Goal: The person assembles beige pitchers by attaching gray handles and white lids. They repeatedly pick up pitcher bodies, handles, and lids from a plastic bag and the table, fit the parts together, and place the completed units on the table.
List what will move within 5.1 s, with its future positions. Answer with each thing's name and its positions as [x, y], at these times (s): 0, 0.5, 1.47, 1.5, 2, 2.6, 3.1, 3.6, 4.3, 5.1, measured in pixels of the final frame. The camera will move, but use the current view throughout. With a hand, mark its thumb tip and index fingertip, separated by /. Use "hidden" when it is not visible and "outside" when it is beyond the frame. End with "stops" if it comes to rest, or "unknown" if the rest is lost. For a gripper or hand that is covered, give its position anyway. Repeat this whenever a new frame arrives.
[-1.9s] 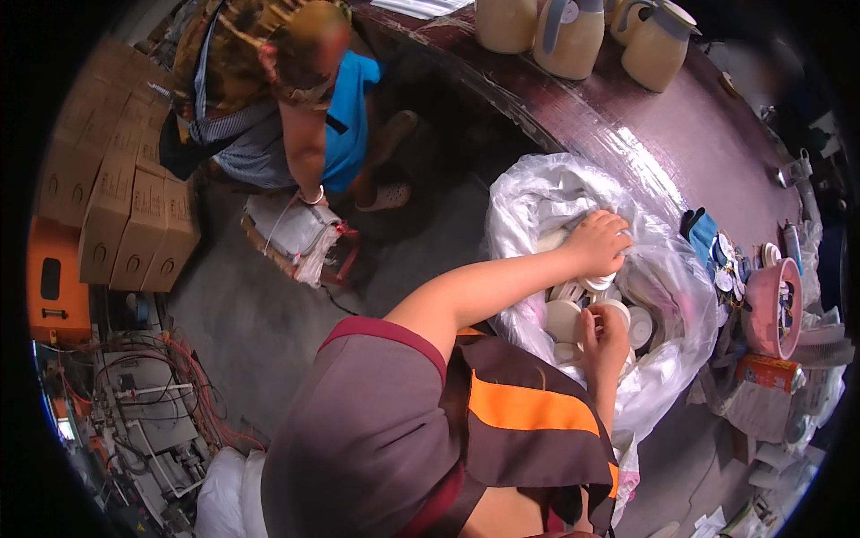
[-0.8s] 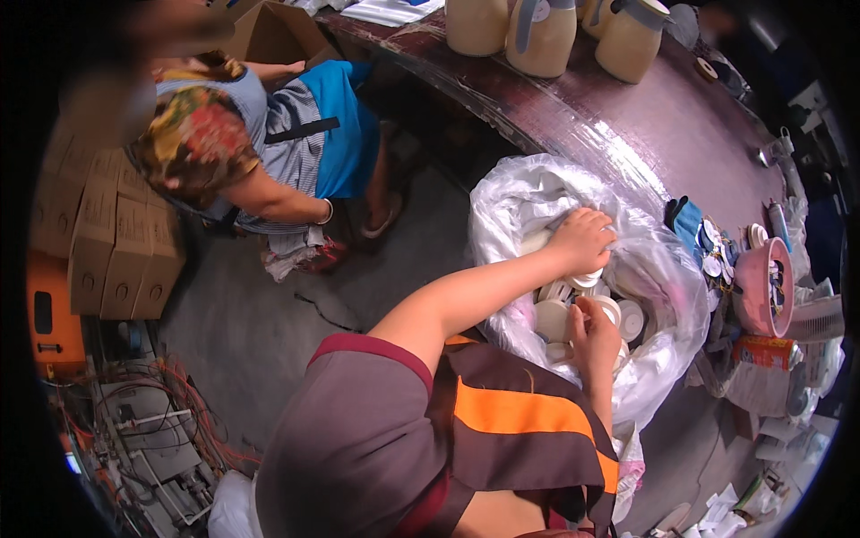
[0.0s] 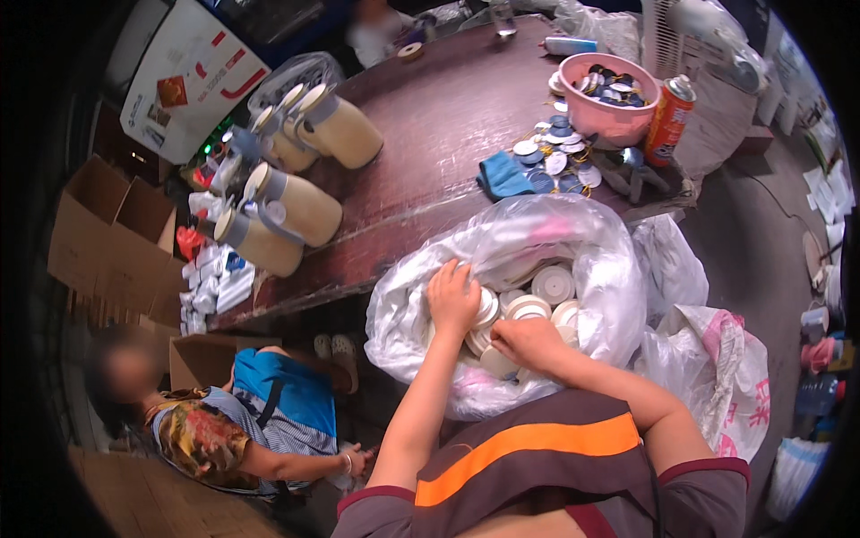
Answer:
beige pitcher with gray handle: hidden [369, 50] [534, 127] [531, 126] [515, 322] [478, 331] [484, 326] [483, 337] [483, 320] [455, 343]
white lid with gray lever: hidden hidden hidden hidden hidden [567, 282] [582, 236] [516, 287] [521, 253] [495, 317]
left hand: [475, 282]/[467, 267] [477, 280]/[467, 268] [480, 284]/[471, 269] [480, 283]/[472, 269] [421, 262]/[448, 248] [414, 310]/[413, 302] [438, 336]/[430, 322] [449, 350]/[442, 334] [479, 340]/[475, 316] [415, 325]/[414, 309]
right hand: [497, 342]/[502, 339] [497, 342]/[494, 332] [513, 105]/[537, 100] [514, 103]/[536, 96] [559, 228]/[556, 235] [566, 314]/[562, 277] [578, 257]/[588, 190] [521, 330]/[541, 279] [503, 281]/[509, 234] [495, 348]/[485, 273]

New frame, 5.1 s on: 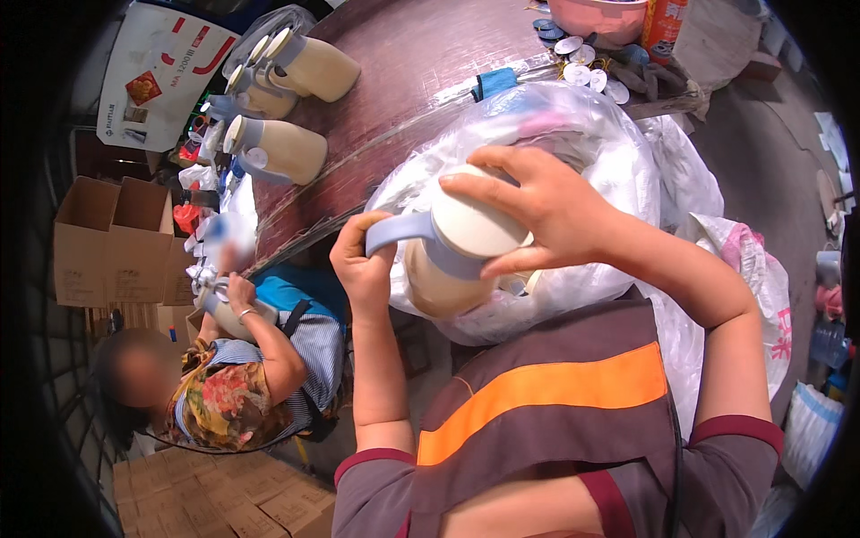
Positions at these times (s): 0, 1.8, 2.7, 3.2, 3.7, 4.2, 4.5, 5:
beige pitcher with gray handle: [454, 258] [440, 240] [469, 204] [460, 224] [463, 232] [458, 235] stops
white lid with gray lever: [478, 213] [406, 139] [436, 113] [427, 129] [436, 139] [424, 141] stops
round hang tag with gold string: hidden hidden [558, 41] [588, 34] [464, 163] [386, 173] [397, 182] [496, 127]
left hand: [400, 239]/[395, 221] [367, 282]/[372, 249] [435, 200]/[443, 191] [410, 190]/[431, 187] [425, 187]/[439, 183] [399, 179]/[397, 170] [419, 187]/[408, 170] [406, 210]/[411, 224]
right hand: [483, 248]/[460, 165] [580, 71]/[573, 58] [569, 44]/[568, 42] [587, 36]/[583, 36] [489, 160]/[505, 167] [475, 143]/[445, 136] [438, 184]/[411, 140] [519, 125]/[504, 112]

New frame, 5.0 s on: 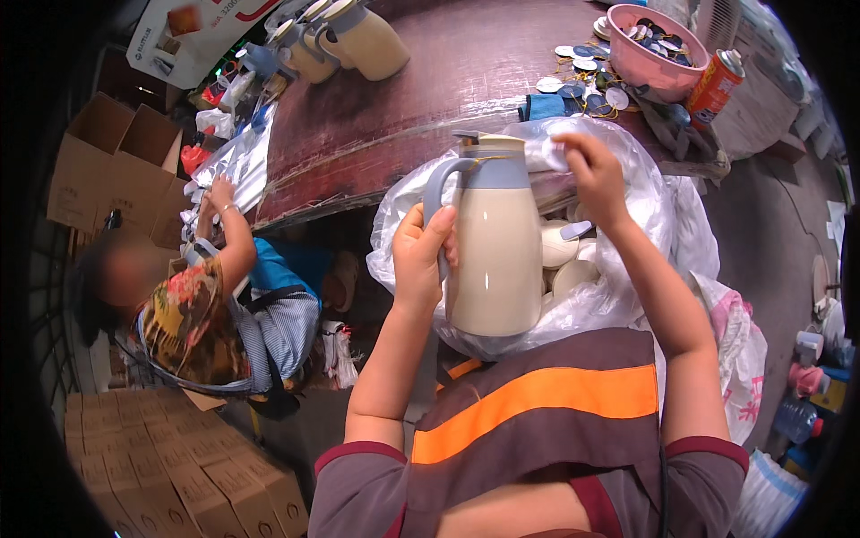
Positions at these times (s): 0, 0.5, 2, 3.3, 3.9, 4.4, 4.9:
beige pitcher with gray handle: [494, 239] [348, 153] [279, 131] hidden hidden hidden hidden
white lid with gray lever: [494, 141] [278, 78] [240, 112] hidden hidden hidden hidden
round hang tag with gold string: [556, 151] [281, 152] [251, 142] hidden hidden hidden hidden
blue cloth: [544, 106] [544, 106] [544, 106] [615, 124] [624, 119] stops
left hand: [446, 205]/[445, 220] [304, 179]/[310, 183] [475, 173]/[461, 152] stops
right hand: [568, 153]/[557, 137] [515, 252]/[499, 240] [576, 146]/[588, 130] [636, 136]/[635, 132] [680, 116]/[685, 115] [640, 79]/[646, 85] [636, 100]/[652, 98]

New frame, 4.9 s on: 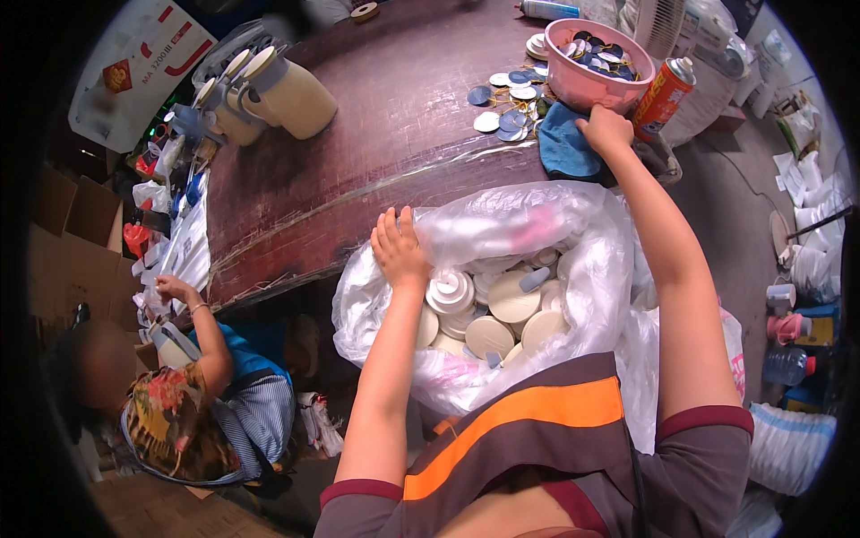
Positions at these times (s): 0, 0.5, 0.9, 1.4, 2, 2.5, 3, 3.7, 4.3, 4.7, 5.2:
blue cloth: [567, 143] [560, 141] [567, 162] [565, 163] [581, 161] [597, 159] stops
beige pitcher with gray handle: hidden hidden hidden outside outside [385, 125] [384, 166] [405, 319] [418, 362] [400, 244] [429, 331]
white lid with gray lever: hidden hidden hidden hidden hidden hidden hidden [511, 272] [510, 388] [531, 233] [524, 363]
left hand: [419, 230]/[406, 207] [414, 230]/[403, 209] [412, 230]/[401, 207] [411, 232]/[401, 209] [424, 228]/[409, 206] [417, 231]/[404, 210] [296, 186]/[262, 157] [371, 251]/[360, 254] [457, 287]/[451, 281] [463, 272]/[474, 261] [441, 273]/[438, 260]
right hand: [579, 121]/[595, 115] [579, 132]/[578, 117] [585, 159]/[586, 153] [587, 180]/[586, 166] [561, 138]/[561, 121] [363, 118]/[372, 90] [436, 193]/[451, 176] [510, 293]/[502, 241] [504, 405]/[484, 414] [508, 238]/[507, 186] [525, 425]/[484, 382]

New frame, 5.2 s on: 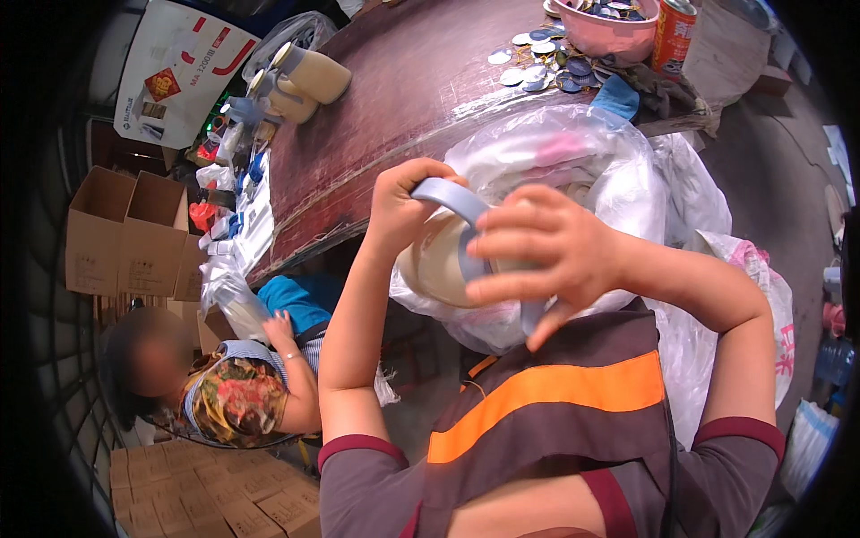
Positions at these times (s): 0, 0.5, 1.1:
beige pitcher with gray handle: [454, 256] [483, 230] [484, 225]
white lid with gray lever: [521, 262] [482, 137] [474, 136]
right hand: [527, 334]/[479, 276] [514, 84]/[505, 81] [543, 54]/[547, 57]

